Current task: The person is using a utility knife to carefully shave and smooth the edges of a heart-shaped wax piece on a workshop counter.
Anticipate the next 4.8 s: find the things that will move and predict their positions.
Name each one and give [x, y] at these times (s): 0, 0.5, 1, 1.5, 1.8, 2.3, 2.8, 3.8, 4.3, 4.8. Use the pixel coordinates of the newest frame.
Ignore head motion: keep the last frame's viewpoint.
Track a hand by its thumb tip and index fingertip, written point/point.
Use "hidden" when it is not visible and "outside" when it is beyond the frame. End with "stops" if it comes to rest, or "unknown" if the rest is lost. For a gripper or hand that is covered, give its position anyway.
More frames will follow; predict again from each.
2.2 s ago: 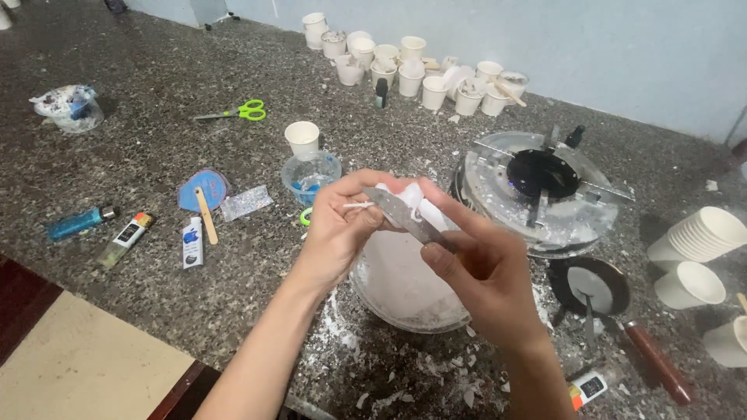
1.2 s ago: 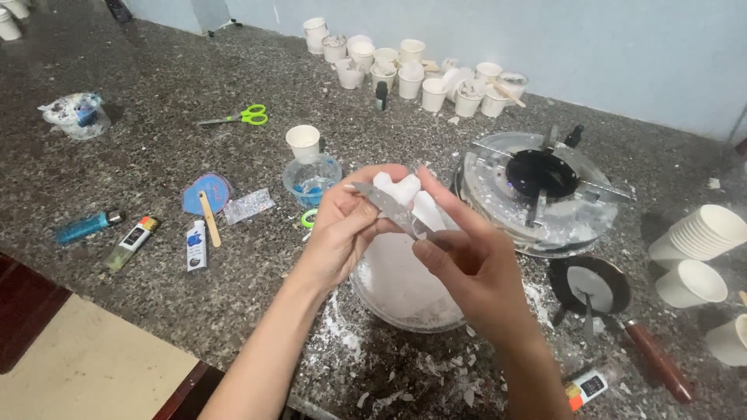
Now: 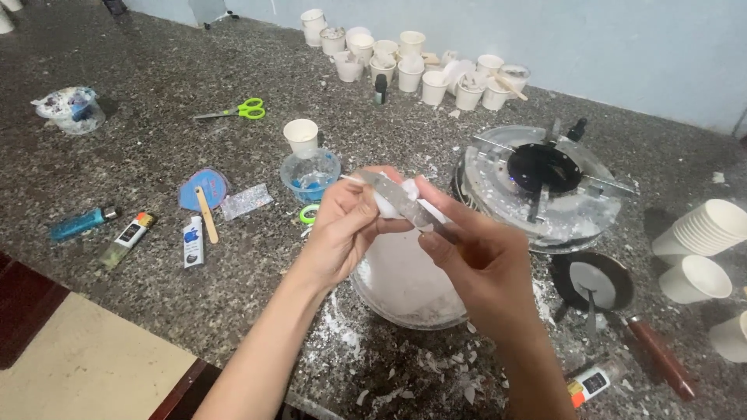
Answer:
white heart-shaped wax candle with wick: [393, 199] [400, 186] [396, 184] [399, 189] [396, 190] [401, 190] [390, 180] [393, 189] [392, 192] [399, 186]
knife with yellow handle: [414, 212] [410, 210] [410, 217] [415, 211] [415, 210] [418, 208] [407, 219] [415, 210] [415, 210] [432, 192]
left hand: [378, 201]/[400, 179] [381, 193]/[398, 171] [384, 198]/[397, 177] [384, 199]/[400, 176] [384, 198]/[401, 174] [384, 196]/[403, 175] [387, 194]/[399, 169] [382, 188]/[400, 174] [381, 189]/[403, 183] [390, 189]/[408, 172]
right hand: [421, 237]/[422, 183] [417, 237]/[421, 169] [412, 237]/[419, 168] [421, 232]/[421, 170] [419, 234]/[420, 175] [423, 234]/[424, 172] [411, 239]/[415, 171] [424, 234]/[423, 184] [425, 232]/[422, 192] [439, 218]/[431, 170]

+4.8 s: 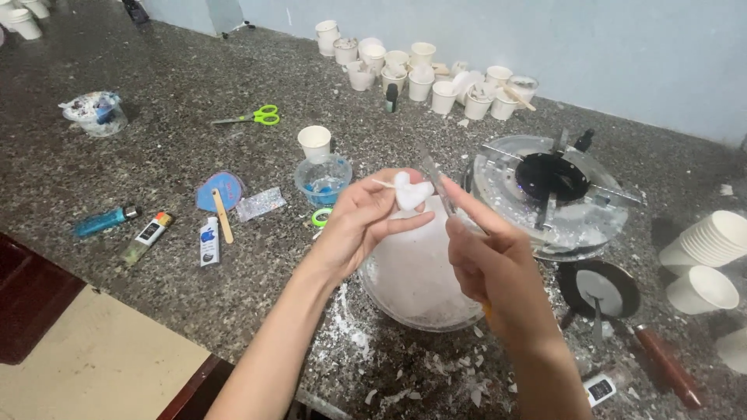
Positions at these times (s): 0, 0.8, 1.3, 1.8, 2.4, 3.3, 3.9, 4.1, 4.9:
white heart-shaped wax candle with wick: [411, 192] [416, 193] [415, 197] [409, 192] [412, 180] [413, 184] [417, 186] [412, 182] [399, 175]
knife with yellow handle: [444, 198] [431, 206] [436, 209] [433, 202] [428, 212] [424, 213] [430, 210] [440, 201] [425, 203]
left hand: [402, 195]/[420, 179] [408, 193]/[429, 177] [408, 195]/[431, 187] [399, 183]/[421, 157] [406, 188]/[430, 172] [416, 201]/[428, 181] [417, 204]/[430, 178] [415, 199]/[420, 163] [410, 194]/[383, 150]
right hand: [450, 223]/[442, 177] [434, 227]/[437, 177] [440, 227]/[439, 182] [438, 224]/[439, 174] [428, 229]/[428, 182] [432, 236]/[429, 191] [436, 231]/[429, 191] [444, 223]/[436, 175] [432, 226]/[429, 176]

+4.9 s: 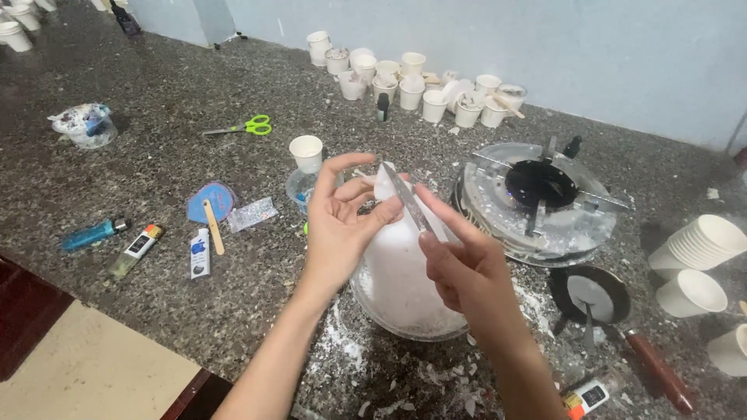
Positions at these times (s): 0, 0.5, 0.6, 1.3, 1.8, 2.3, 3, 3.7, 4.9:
white heart-shaped wax candle with wick: [389, 186] [396, 192] [397, 195] [397, 200] [396, 198] [393, 190] [408, 196] [396, 198] [394, 195]
knife with yellow handle: [416, 212] [432, 211] [432, 207] [416, 215] [423, 208] [413, 218] [415, 223] [435, 210] [416, 227]
left hand: [400, 204]/[373, 161] [412, 213]/[391, 171] [412, 215]/[389, 176] [407, 215]/[385, 188] [412, 214]/[382, 180] [400, 211]/[391, 167] [405, 208]/[419, 186] [400, 208]/[401, 178] [401, 209]/[399, 172]
right hand: [422, 236]/[419, 186] [437, 227]/[424, 187] [437, 226]/[425, 187] [421, 235]/[420, 186] [426, 229]/[422, 187] [418, 241]/[417, 185] [424, 246]/[420, 193] [438, 231]/[434, 185] [413, 248]/[413, 203]

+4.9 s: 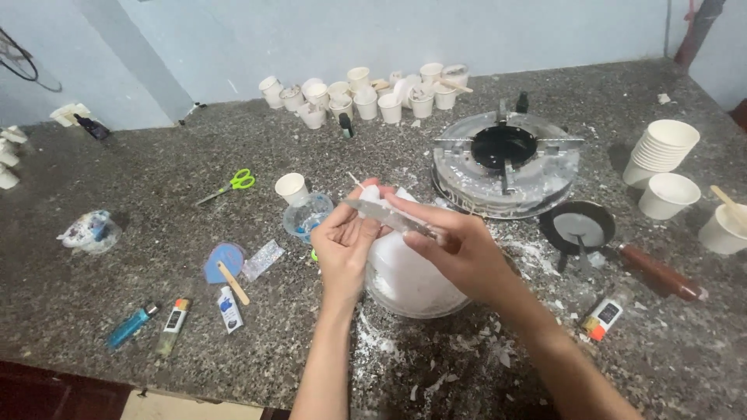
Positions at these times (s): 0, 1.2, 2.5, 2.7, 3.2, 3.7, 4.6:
white heart-shaped wax candle with wick: [373, 202] [358, 192] [393, 203] [395, 205] [396, 206] [386, 204] [396, 207]
knife with yellow handle: [399, 222] [415, 203] [441, 240] [442, 243] [441, 244] [434, 226] [443, 242]
left hand: [382, 212]/[371, 181] [360, 198]/[355, 169] [410, 220]/[382, 182] [411, 221]/[382, 183] [413, 224]/[385, 186] [401, 219]/[377, 183] [403, 217]/[389, 182]
right hand: [402, 240]/[390, 203] [424, 220]/[404, 197] [428, 210]/[400, 192] [430, 212]/[401, 191] [431, 214]/[402, 192] [436, 212]/[407, 197] [431, 220]/[404, 198]

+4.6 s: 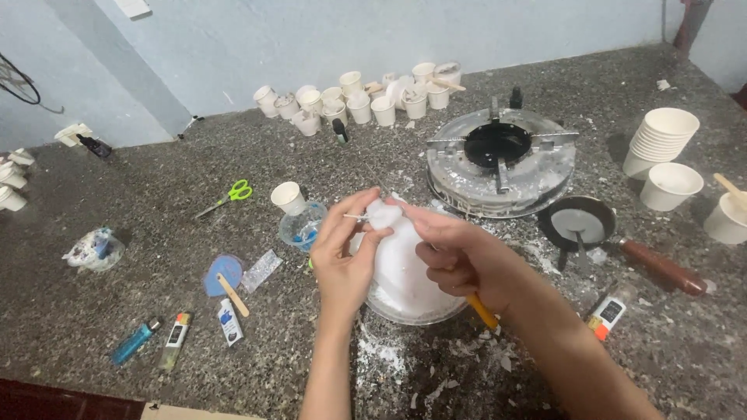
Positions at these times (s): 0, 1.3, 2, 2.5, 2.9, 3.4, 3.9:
white heart-shaped wax candle with wick: [383, 215] [377, 217] [375, 217] [379, 210] [358, 206] [366, 208] [373, 209]
knife with yellow handle: [432, 247] [397, 222] [397, 223] [412, 226] [403, 215] [400, 232] [403, 229]
left hand: [390, 224]/[374, 190] [398, 230]/[368, 200] [394, 230]/[366, 201] [394, 222]/[373, 192] [346, 216]/[365, 199] [345, 217]/[379, 212] [357, 216]/[383, 219]
right hand: [417, 227]/[393, 203] [403, 236]/[389, 200] [399, 237]/[387, 207] [406, 224]/[387, 193] [406, 226]/[393, 191] [397, 246]/[385, 203] [400, 243]/[387, 205]

